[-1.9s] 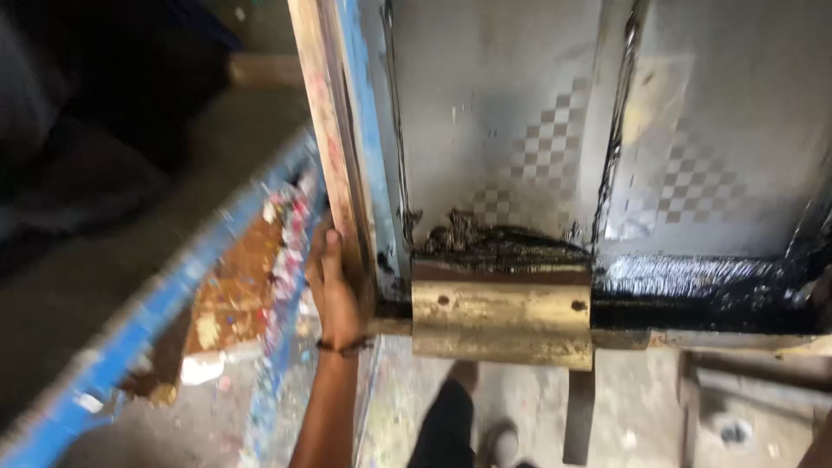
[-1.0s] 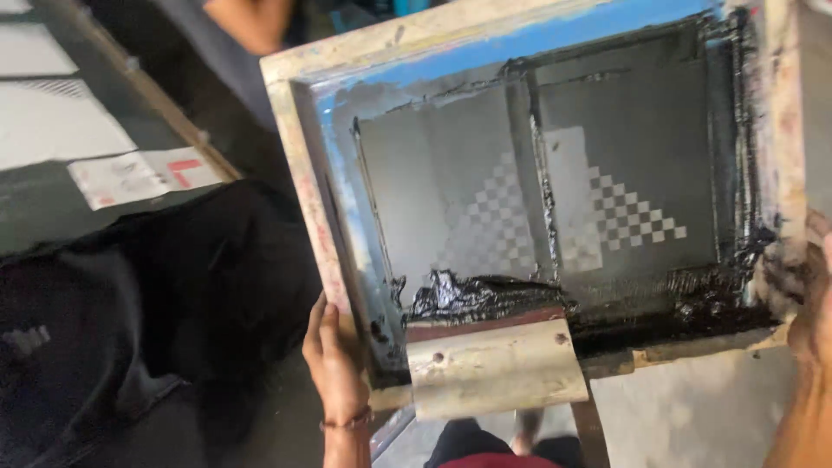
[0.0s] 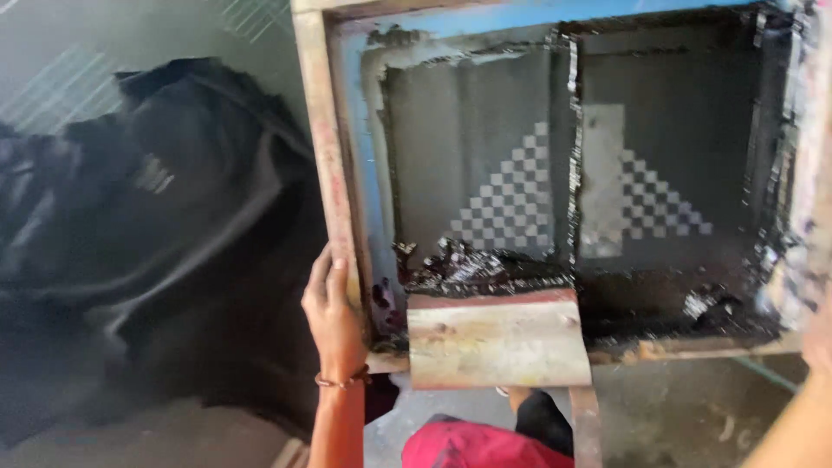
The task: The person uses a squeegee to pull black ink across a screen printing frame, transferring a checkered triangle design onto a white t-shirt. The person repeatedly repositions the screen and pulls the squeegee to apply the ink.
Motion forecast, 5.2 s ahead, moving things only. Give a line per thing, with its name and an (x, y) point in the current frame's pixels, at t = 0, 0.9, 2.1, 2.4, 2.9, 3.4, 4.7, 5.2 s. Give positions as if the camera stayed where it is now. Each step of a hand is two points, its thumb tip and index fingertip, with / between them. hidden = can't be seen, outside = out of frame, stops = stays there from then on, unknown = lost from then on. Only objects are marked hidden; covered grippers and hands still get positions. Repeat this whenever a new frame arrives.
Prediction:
wooden screen printing frame: (569, 166) (566, 161) (566, 168) (556, 170) (563, 166) (555, 148) (554, 148) (560, 139)
left hand: (339, 263)/(341, 245) (341, 261)/(344, 239) (341, 265)/(326, 235) (334, 266)/(324, 237) (333, 266)/(327, 243) (326, 260)/(325, 238) (316, 237)/(318, 223) (337, 246)/(302, 223)
right hand: outside/(826, 259) outside outside outside outside outside/(825, 222) outside/(818, 206) (783, 236)/outside

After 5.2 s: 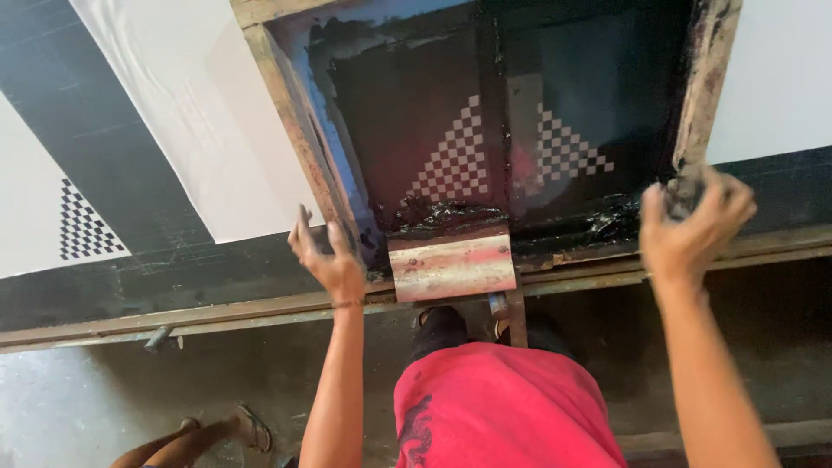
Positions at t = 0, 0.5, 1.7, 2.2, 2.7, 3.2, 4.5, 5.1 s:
metal-handled squeegee: (452, 265) (453, 266) (455, 253) (451, 254) (432, 131) (447, 260) (436, 197) (430, 156)
left hand: (331, 221)/(300, 205) (413, 303)/(412, 289) (407, 273)/(413, 263) (401, 269)/(404, 268) (367, 149)/(371, 146) (393, 272)/(400, 270) (373, 213)/(383, 214) (366, 173)/(378, 169)
right hand: (657, 186)/(701, 171) (496, 306)/(485, 266) (511, 249)/(500, 239) (509, 247)/(501, 243) (490, 119)/(488, 122) (501, 257)/(487, 249) (496, 177)/(494, 181) (491, 146)/(489, 147)

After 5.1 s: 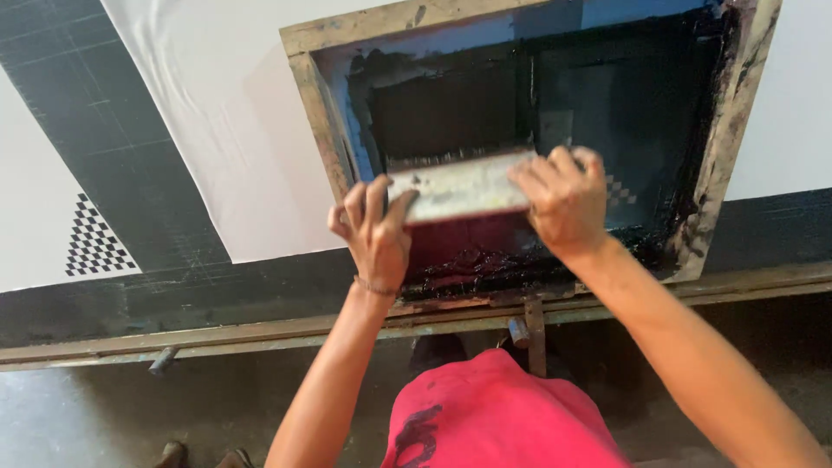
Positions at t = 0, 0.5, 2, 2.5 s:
wooden screen printing frame: (523, 146) (523, 146) (530, 160) (532, 161)
metal-handled squeegee: (462, 187) (472, 284) (479, 321) (486, 327)
left hand: (400, 202)/(413, 199) (420, 299)/(430, 292) (356, 277)/(350, 259) (356, 290)/(347, 268)
right hand: (522, 180)/(520, 181) (528, 283)/(514, 276) (734, 240)/(710, 225) (730, 231)/(702, 214)

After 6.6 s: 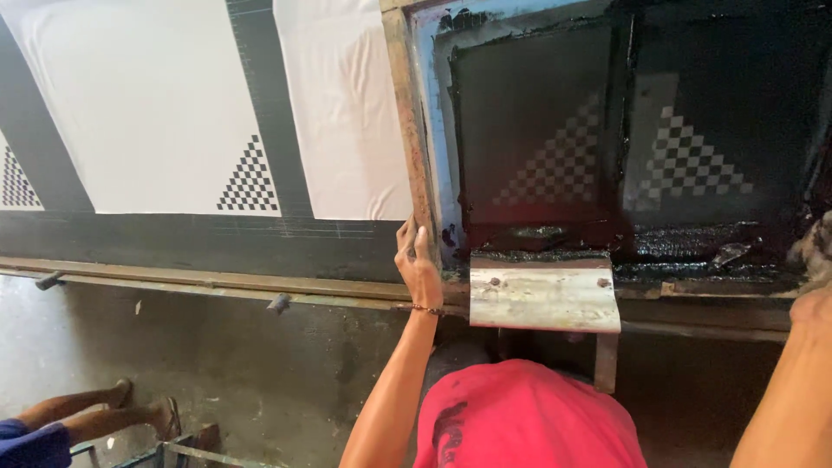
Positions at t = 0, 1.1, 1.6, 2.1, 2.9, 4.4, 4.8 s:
wooden screen printing frame: (624, 137) (619, 117) (626, 105) stops
metal-handled squeegee: (543, 296) (550, 285) (552, 277) (556, 268) (546, 279) (551, 241) (543, 229)
left hand: (420, 229)/(413, 213) (418, 229)/(413, 214) (414, 198)/(413, 185) (415, 191)/(413, 177) (492, 313)/(497, 289) (497, 258)/(494, 239) (487, 246)/(484, 226)
right hand: (781, 293)/(780, 251) outside outside outside (605, 313)/(607, 285) (593, 246)/(621, 239) (579, 246)/(614, 244)

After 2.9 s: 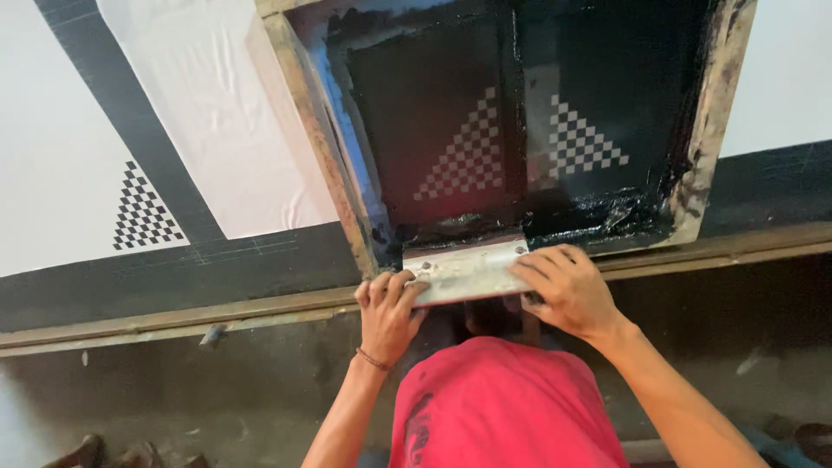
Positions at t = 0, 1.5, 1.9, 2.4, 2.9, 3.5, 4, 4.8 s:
metal-handled squeegee: (467, 272) (466, 237) (457, 229) (434, 93) (455, 224) (440, 85) (460, 205) (433, 52)
left hand: (425, 308)/(426, 288) (422, 260)/(416, 244) (410, 250)/(405, 234) (370, 129)/(372, 96) (396, 243)/(407, 237) (369, 127)/(380, 101) (402, 226)/(416, 216) (356, 96)/(367, 59)
right hand: (517, 295)/(516, 271) (502, 236)/(525, 227) (489, 243)/(518, 235) (483, 72)/(508, 70) (512, 220)/(513, 216) (492, 53)/(516, 70) (511, 198)/(524, 196) (464, 45)/(509, 28)

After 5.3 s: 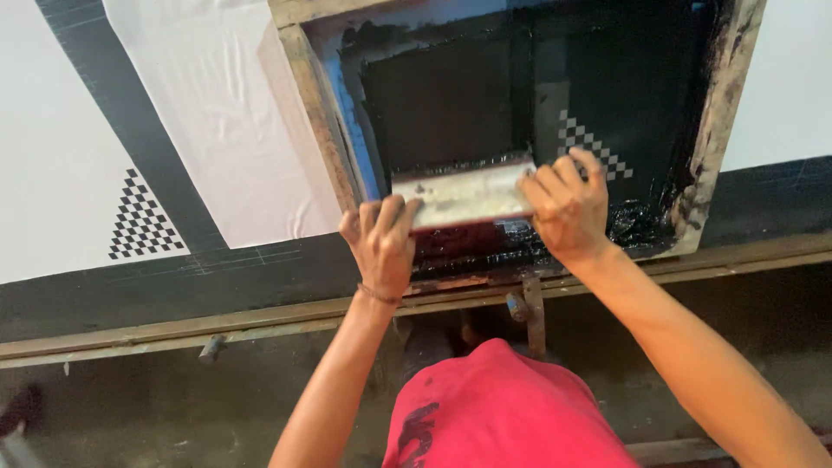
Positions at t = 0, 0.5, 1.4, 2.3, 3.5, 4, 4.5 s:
wooden screen printing frame: (523, 124) (523, 124) (523, 124) (524, 134) (522, 144) (525, 134) (526, 127)
metal-handled squeegee: (464, 195) (473, 260) (482, 293) (479, 294) (492, 306) (483, 296) (487, 288)
left hand: (399, 217)/(418, 208) (417, 275)/(427, 270) (417, 294)/(396, 266) (357, 256)/(346, 238) (355, 274)/(341, 252) (352, 263)/(343, 244) (349, 262)/(342, 245)
right hand: (516, 183)/(529, 186) (524, 249)/(527, 252) (569, 284)/(573, 246) (744, 201)/(720, 179) (754, 190)/(712, 170) (741, 205)/(703, 187) (740, 186)/(697, 192)

